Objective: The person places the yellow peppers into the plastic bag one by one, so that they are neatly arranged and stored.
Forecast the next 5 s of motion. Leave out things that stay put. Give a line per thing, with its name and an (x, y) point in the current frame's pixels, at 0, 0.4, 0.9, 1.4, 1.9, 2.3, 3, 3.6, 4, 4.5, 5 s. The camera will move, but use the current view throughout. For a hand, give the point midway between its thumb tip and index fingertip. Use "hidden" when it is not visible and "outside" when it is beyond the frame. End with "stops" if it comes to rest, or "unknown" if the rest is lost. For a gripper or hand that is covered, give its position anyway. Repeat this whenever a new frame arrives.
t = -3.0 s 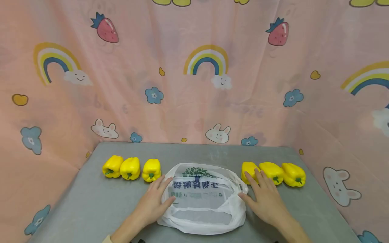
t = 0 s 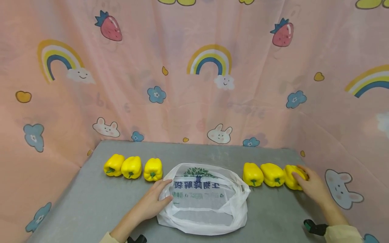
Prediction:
yellow bell pepper: (295, 177) (295, 178) (296, 175) (296, 170) (286, 165) (273, 164) (249, 168) (232, 171) (221, 173) (210, 178) (200, 180)
right hand: (299, 168) (297, 170) (300, 168) (301, 163) (290, 158) (278, 156) (253, 161) (234, 164) (223, 166) (211, 170) (202, 172)

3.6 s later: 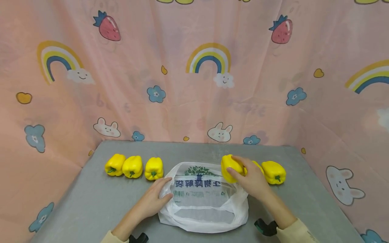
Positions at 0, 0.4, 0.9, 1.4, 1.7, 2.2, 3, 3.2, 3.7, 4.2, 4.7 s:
yellow bell pepper: (232, 169) (221, 171) (210, 176) (201, 178) (197, 178) (191, 177) (184, 179) stops
right hand: (235, 162) (223, 164) (211, 169) (202, 170) (198, 169) (192, 169) (188, 173) (189, 173) (197, 172) (210, 168) (232, 162)

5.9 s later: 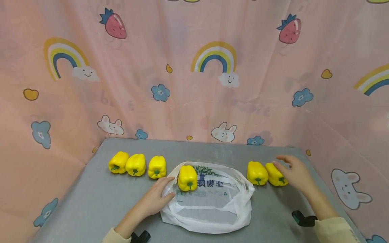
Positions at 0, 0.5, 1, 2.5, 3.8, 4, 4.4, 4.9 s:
yellow bell pepper: (277, 174) (277, 174) (278, 175) (276, 164) (242, 164) (236, 165) (227, 167) (218, 173)
right hand: (278, 159) (281, 164) (280, 168) (279, 158) (245, 160) (240, 161) (229, 163) (219, 167)

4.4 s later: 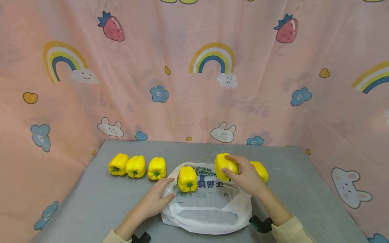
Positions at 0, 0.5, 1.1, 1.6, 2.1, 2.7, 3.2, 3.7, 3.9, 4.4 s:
yellow bell pepper: (226, 167) (218, 173) (210, 177) (206, 178) stops
right hand: (229, 163) (219, 168) (212, 172) (209, 171) (217, 170) (237, 165) (252, 161) (260, 160) (261, 161) (260, 165)

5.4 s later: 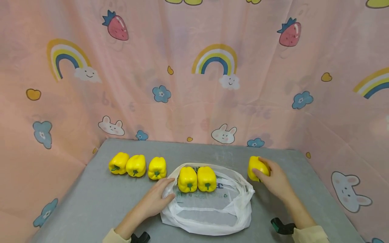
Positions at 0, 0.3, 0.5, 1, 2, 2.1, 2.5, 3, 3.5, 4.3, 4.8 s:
yellow bell pepper: (258, 169) (256, 165) (253, 165) (240, 168) (226, 178) stops
right hand: (261, 163) (259, 160) (256, 160) (243, 163) (228, 172) (227, 173) (227, 174) (230, 173) (239, 173) (242, 184) (241, 187)

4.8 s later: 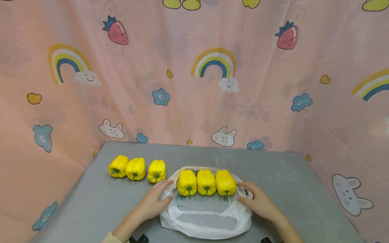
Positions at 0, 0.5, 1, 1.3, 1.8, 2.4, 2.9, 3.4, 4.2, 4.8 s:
yellow bell pepper: (157, 171) (157, 171) (157, 171) (157, 171) (157, 171) (159, 172) (161, 173) (162, 172) (161, 165) (171, 165)
left hand: (179, 187) (174, 181) (168, 172) (165, 166) (165, 161) (168, 164) (171, 167) (172, 167) (171, 160) (181, 161)

